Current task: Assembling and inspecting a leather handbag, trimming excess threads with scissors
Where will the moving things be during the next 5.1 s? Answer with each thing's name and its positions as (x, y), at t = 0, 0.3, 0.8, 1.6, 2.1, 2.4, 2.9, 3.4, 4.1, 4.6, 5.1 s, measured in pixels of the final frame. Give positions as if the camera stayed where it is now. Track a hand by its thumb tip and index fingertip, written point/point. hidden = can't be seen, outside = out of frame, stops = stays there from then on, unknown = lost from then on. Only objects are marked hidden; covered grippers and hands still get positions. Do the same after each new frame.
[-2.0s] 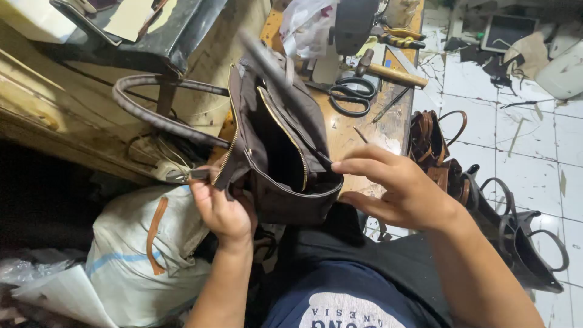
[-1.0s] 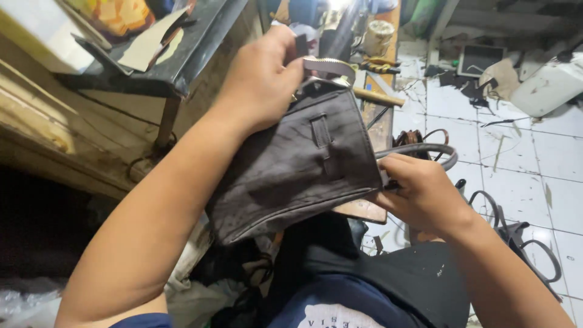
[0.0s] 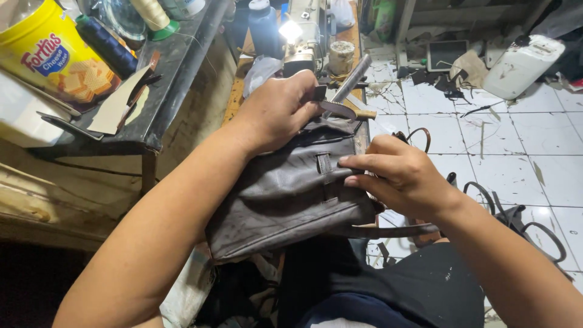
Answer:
dark grey-brown leather handbag: (290, 190) (286, 188) (288, 186) (297, 180) (297, 181) (302, 183) (308, 182) (305, 187) (299, 188) (304, 179) (311, 180)
left hand: (320, 107)/(310, 97) (312, 107)/(301, 103) (304, 110)/(303, 100) (290, 152)/(294, 136) (314, 173)/(302, 160) (311, 168)/(306, 156) (321, 168)/(313, 158) (323, 171)/(313, 161) (324, 174)/(314, 160) (320, 225)/(321, 166) (316, 225)/(325, 175)
right hand: (351, 182)/(342, 163) (342, 178)/(332, 162) (340, 163)/(337, 152) (344, 155)/(341, 148) (342, 151)/(336, 143) (345, 158)/(336, 121) (361, 183)/(351, 162) (364, 192)/(354, 168) (363, 186)/(358, 178) (364, 189)/(357, 180) (359, 175)/(352, 162)

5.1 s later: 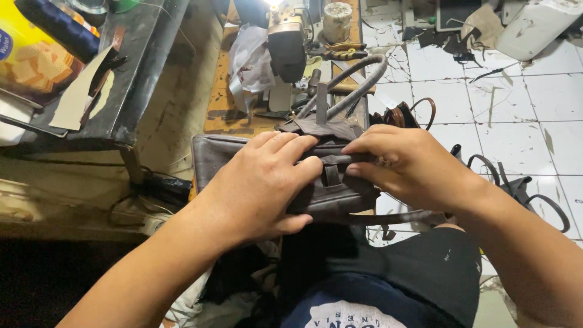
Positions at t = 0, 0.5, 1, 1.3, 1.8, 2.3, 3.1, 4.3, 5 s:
dark grey-brown leather handbag: (296, 177) (298, 172) (298, 179) (299, 183) (299, 184) (302, 187) (297, 194) (281, 187) (278, 178)
left hand: (304, 225)/(311, 172) (300, 203)/(297, 184) (297, 199)/(315, 164) (302, 215)/(329, 147) (302, 212)/(328, 153) (304, 220)/(337, 150) (313, 190)/(311, 173) (308, 243)/(285, 184) (284, 204)/(278, 187)
right hand: (350, 170)/(343, 155) (346, 170)/(342, 169) (340, 120)/(331, 106) (313, 119)/(332, 125) (314, 111)/(345, 120) (320, 110)/(347, 123) (354, 132)/(362, 111) (326, 178)/(318, 163) (319, 185)/(309, 171)

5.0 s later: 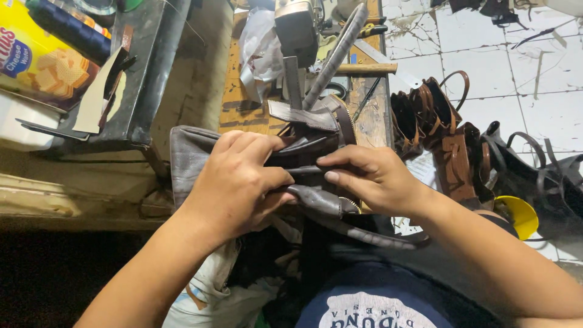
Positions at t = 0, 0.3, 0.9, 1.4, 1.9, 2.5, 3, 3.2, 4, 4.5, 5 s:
dark grey-brown leather handbag: (287, 173) (288, 168) (287, 164) (286, 166) (291, 169) (293, 167) (289, 165) (286, 163) (298, 175) stops
left hand: (293, 200)/(287, 182) (298, 203)/(288, 183) (303, 207)/(292, 185) (313, 201)/(298, 184) (316, 209)/(301, 190) (314, 218)/(309, 196) (311, 216)/(306, 194) (309, 209)/(301, 189) (319, 216)/(308, 197) (317, 217)/(304, 201) (320, 220)/(305, 205)
right hand: (331, 178)/(320, 164) (336, 178)/(328, 167) (335, 208)/(329, 192) (336, 203)/(331, 191) (314, 109)/(312, 78) (313, 94)/(325, 108) (311, 85)/(323, 99) (310, 84)/(320, 99) (309, 114)/(311, 115) (335, 118)/(328, 117) (342, 123)/(324, 125)

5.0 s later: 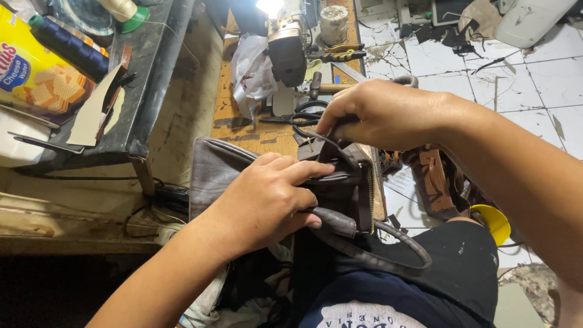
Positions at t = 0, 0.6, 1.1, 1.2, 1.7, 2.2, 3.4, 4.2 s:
dark grey-brown leather handbag: (299, 184) (291, 188) (294, 183) (294, 183) (290, 182) (283, 188) (291, 188) (291, 179)
left hand: (319, 224)/(304, 210) (312, 231)/(311, 134) (314, 224)/(320, 153) (314, 226)/(318, 153) (306, 234)/(317, 150) (308, 234)/(312, 148) (311, 233)/(308, 178) (315, 212)/(304, 187)
right hand: (336, 133)/(319, 135) (314, 138)/(308, 117) (317, 118)/(308, 94) (314, 117)/(306, 93) (313, 107)/(308, 68) (346, 197)/(375, 177) (343, 214)/(349, 170) (344, 204)/(339, 187)

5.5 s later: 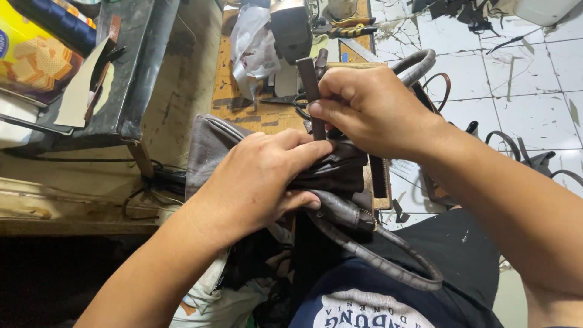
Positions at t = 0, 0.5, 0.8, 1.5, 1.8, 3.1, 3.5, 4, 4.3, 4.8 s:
left hand: (317, 206)/(329, 147) (319, 216)/(331, 155) (319, 213)/(332, 156) (317, 214)/(328, 145) (328, 207)/(313, 170) (314, 191)/(302, 205) (308, 194)/(298, 192) (311, 186)/(304, 186) (313, 196)/(316, 176) (310, 192)/(306, 181)
right hand: (311, 108)/(339, 113) (311, 93)/(331, 106) (317, 83)/(333, 94) (358, 218)/(362, 202) (343, 238)/(338, 197) (348, 205)/(348, 198) (374, 192)/(367, 178) (357, 200)/(354, 169) (353, 192)/(354, 173) (355, 189)/(348, 178)

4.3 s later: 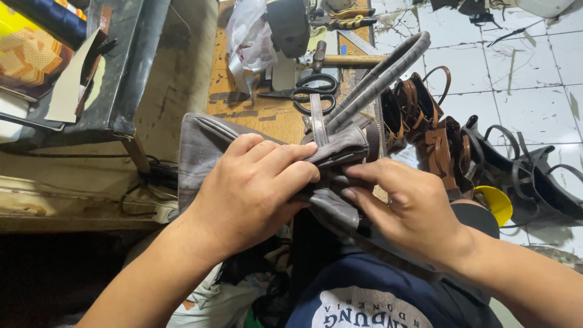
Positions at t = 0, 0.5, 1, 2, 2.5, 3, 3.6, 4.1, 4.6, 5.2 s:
dark grey-brown leather handbag: (293, 171) (283, 176) (281, 180) (288, 186) (288, 185) (289, 185) (279, 174) (282, 168) stops
left hand: (307, 197)/(309, 177) (303, 193)/(299, 182) (306, 189)/(322, 171) (308, 197)/(339, 175) (297, 212)/(333, 179) (303, 206)/(330, 181) (289, 195)/(311, 149) (316, 209)/(309, 137) (309, 170)/(310, 151) (317, 159)/(309, 152)
right hand: (347, 193)/(349, 173) (349, 190)/(342, 179) (366, 171)/(370, 152) (315, 119)/(346, 128) (308, 94)/(344, 105) (295, 84)/(317, 95) (339, 200)/(356, 189) (347, 186)/(355, 175) (336, 183)/(331, 174) (336, 184)/(341, 171)

